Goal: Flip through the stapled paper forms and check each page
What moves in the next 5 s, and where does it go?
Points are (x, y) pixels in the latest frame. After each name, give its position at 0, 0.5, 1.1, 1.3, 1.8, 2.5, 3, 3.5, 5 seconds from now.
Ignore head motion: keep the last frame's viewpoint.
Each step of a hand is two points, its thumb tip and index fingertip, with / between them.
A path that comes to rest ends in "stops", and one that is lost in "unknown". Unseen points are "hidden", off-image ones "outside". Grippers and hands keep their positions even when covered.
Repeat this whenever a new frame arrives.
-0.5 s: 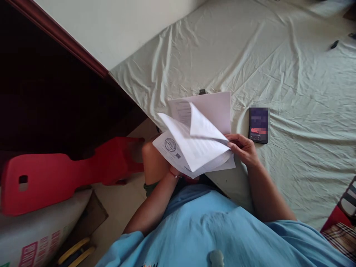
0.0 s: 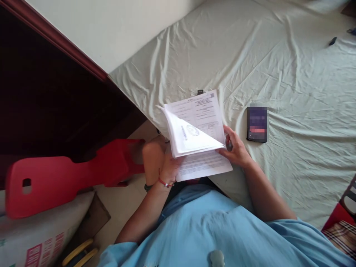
stack of printed paper forms: (198, 135) (209, 150) (206, 156) (207, 158) (211, 165) (209, 167) (209, 168) (211, 164) (214, 157)
black stapler: (200, 92) (200, 92) (200, 92) (200, 92) (200, 92) (200, 92) (200, 92) (200, 92) (197, 115)
right hand: (217, 150)/(223, 126) (228, 137)/(223, 136) (220, 142)/(217, 145) (222, 139)/(226, 127) (203, 124)/(203, 129) (194, 129)/(190, 129) (189, 130)/(184, 130) (199, 123)/(202, 129) (193, 105)/(191, 100)

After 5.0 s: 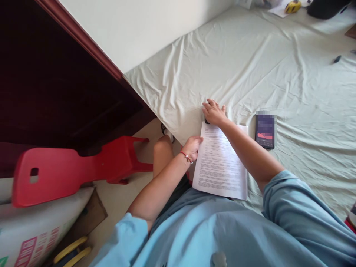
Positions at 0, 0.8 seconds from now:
stack of printed paper forms: (222, 159) (217, 165)
left hand: (207, 139)/(206, 140) (200, 147)/(199, 149)
right hand: (204, 108)/(201, 104) (226, 109)/(226, 101)

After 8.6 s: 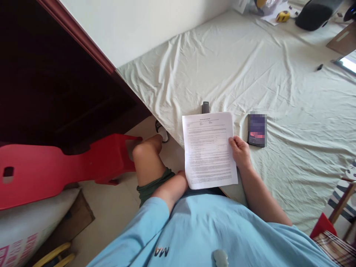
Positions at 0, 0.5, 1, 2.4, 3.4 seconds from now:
right hand: (229, 139)/(230, 146) (230, 138)/(230, 145) (229, 138)/(229, 144) (231, 140)/(229, 143) (234, 138)/(236, 140)

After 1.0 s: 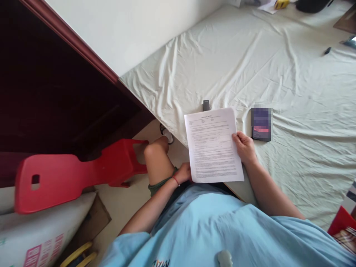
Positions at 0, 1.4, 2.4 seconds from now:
right hand: (232, 134)/(232, 140) (234, 136)/(232, 139) (237, 134)/(240, 135)

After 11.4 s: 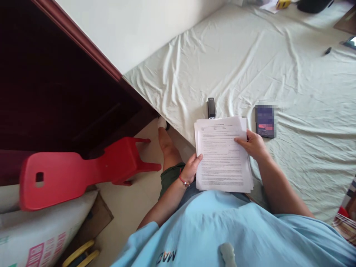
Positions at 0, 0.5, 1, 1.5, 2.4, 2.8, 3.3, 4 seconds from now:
stack of printed paper forms: (222, 154) (225, 160) (226, 163) stops
left hand: (204, 155)/(206, 154) (209, 164)/(214, 166) (210, 162)/(212, 162) (208, 158)/(212, 161) (215, 163)/(217, 165) (213, 164)/(218, 167) (211, 161)/(217, 167) (210, 160)/(216, 166)
right hand: (235, 139)/(237, 136) (219, 123)/(217, 120) (219, 124)/(221, 130) (211, 125)/(209, 128) (206, 134)/(198, 138) (207, 130)/(198, 128) (205, 129)/(205, 129) (207, 129)/(205, 129)

